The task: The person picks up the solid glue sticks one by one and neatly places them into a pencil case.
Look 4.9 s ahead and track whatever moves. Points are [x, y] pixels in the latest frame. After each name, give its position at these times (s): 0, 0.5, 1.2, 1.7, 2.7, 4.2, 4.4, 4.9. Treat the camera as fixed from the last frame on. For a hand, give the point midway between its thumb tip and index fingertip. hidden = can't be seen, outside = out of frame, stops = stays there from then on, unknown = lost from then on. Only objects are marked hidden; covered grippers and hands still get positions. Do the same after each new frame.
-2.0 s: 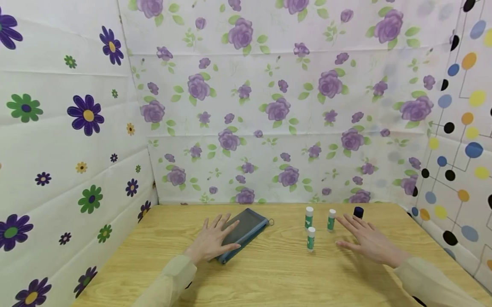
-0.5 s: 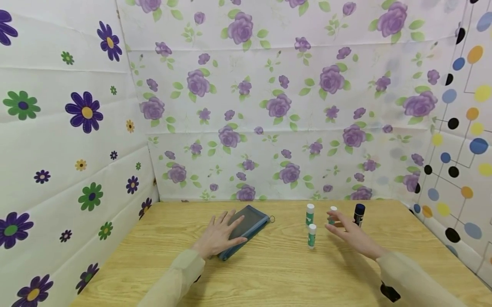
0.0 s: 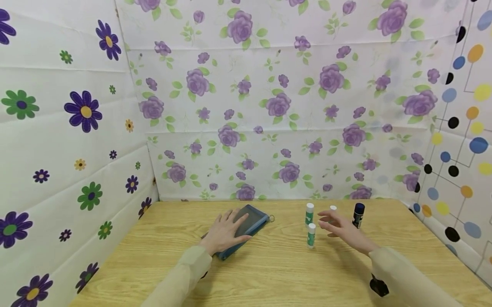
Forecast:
green and white glue stick: [311, 235] [311, 235] [311, 235] [311, 235] [311, 236] [297, 225] [294, 224] [284, 222]
left hand: [246, 224] [246, 226] [244, 228] [240, 230] [237, 229] [235, 225] stops
right hand: [315, 216] [312, 219] [309, 225] [308, 225] [307, 229] [294, 217] [292, 215] [282, 213]

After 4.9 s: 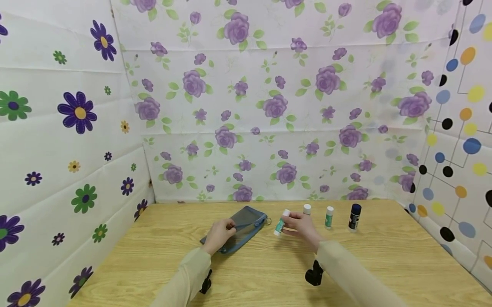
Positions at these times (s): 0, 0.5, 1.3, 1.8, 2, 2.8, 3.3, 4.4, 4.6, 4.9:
green and white glue stick: [281, 223] [272, 224] [261, 229] [256, 231] [256, 233] [254, 233] [252, 234] [247, 234] stops
right hand: [279, 214] [272, 216] [258, 221] [254, 222] [254, 223] [254, 224] [255, 224] stops

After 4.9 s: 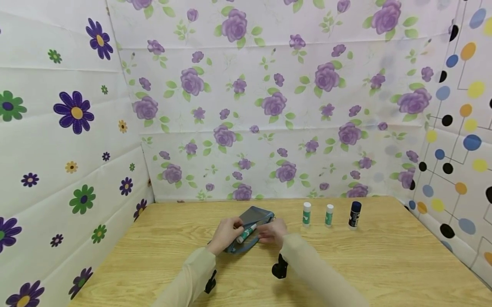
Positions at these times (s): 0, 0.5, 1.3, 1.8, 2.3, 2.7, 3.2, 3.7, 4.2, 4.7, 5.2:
right hand: [256, 226] [266, 219] [285, 206] [306, 198] [318, 197] [323, 198] [325, 201] [323, 203] [323, 205] stops

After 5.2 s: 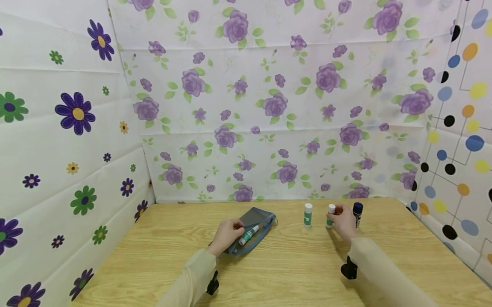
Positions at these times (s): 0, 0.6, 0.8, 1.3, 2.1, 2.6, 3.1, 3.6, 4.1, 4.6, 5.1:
green and white glue stick: [331, 216] [331, 218] [331, 218] [320, 217] [304, 218] [295, 218] [287, 219] [281, 223] [274, 226] [267, 229] [261, 233]
right hand: [325, 209] [325, 211] [325, 211] [316, 210] [299, 211] [290, 212] [282, 214] [277, 216] [272, 217] [265, 222] [258, 225]

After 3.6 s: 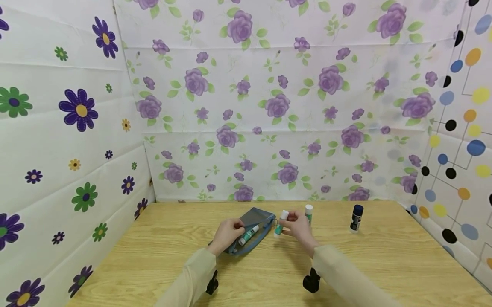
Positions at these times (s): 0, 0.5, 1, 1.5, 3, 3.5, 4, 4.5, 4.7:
green and white glue stick: [281, 223] [274, 227] [267, 229] [261, 233] [254, 235] stops
right hand: [278, 216] [273, 218] [266, 222] [259, 226] [259, 226] [269, 226] [284, 225] [299, 225] [304, 224]

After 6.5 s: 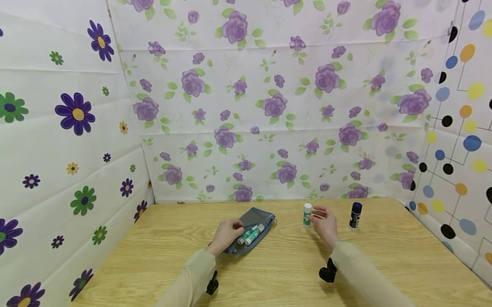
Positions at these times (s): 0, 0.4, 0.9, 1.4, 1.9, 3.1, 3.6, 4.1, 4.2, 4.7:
green and white glue stick: [307, 215] [307, 215] [306, 215] [305, 216] [299, 219] [285, 225] [281, 226] [275, 226] [274, 227] [267, 228]
right hand: [307, 209] [305, 208] [303, 207] [302, 206] [299, 209] [287, 215] [282, 216] [277, 217] [276, 217] [270, 219]

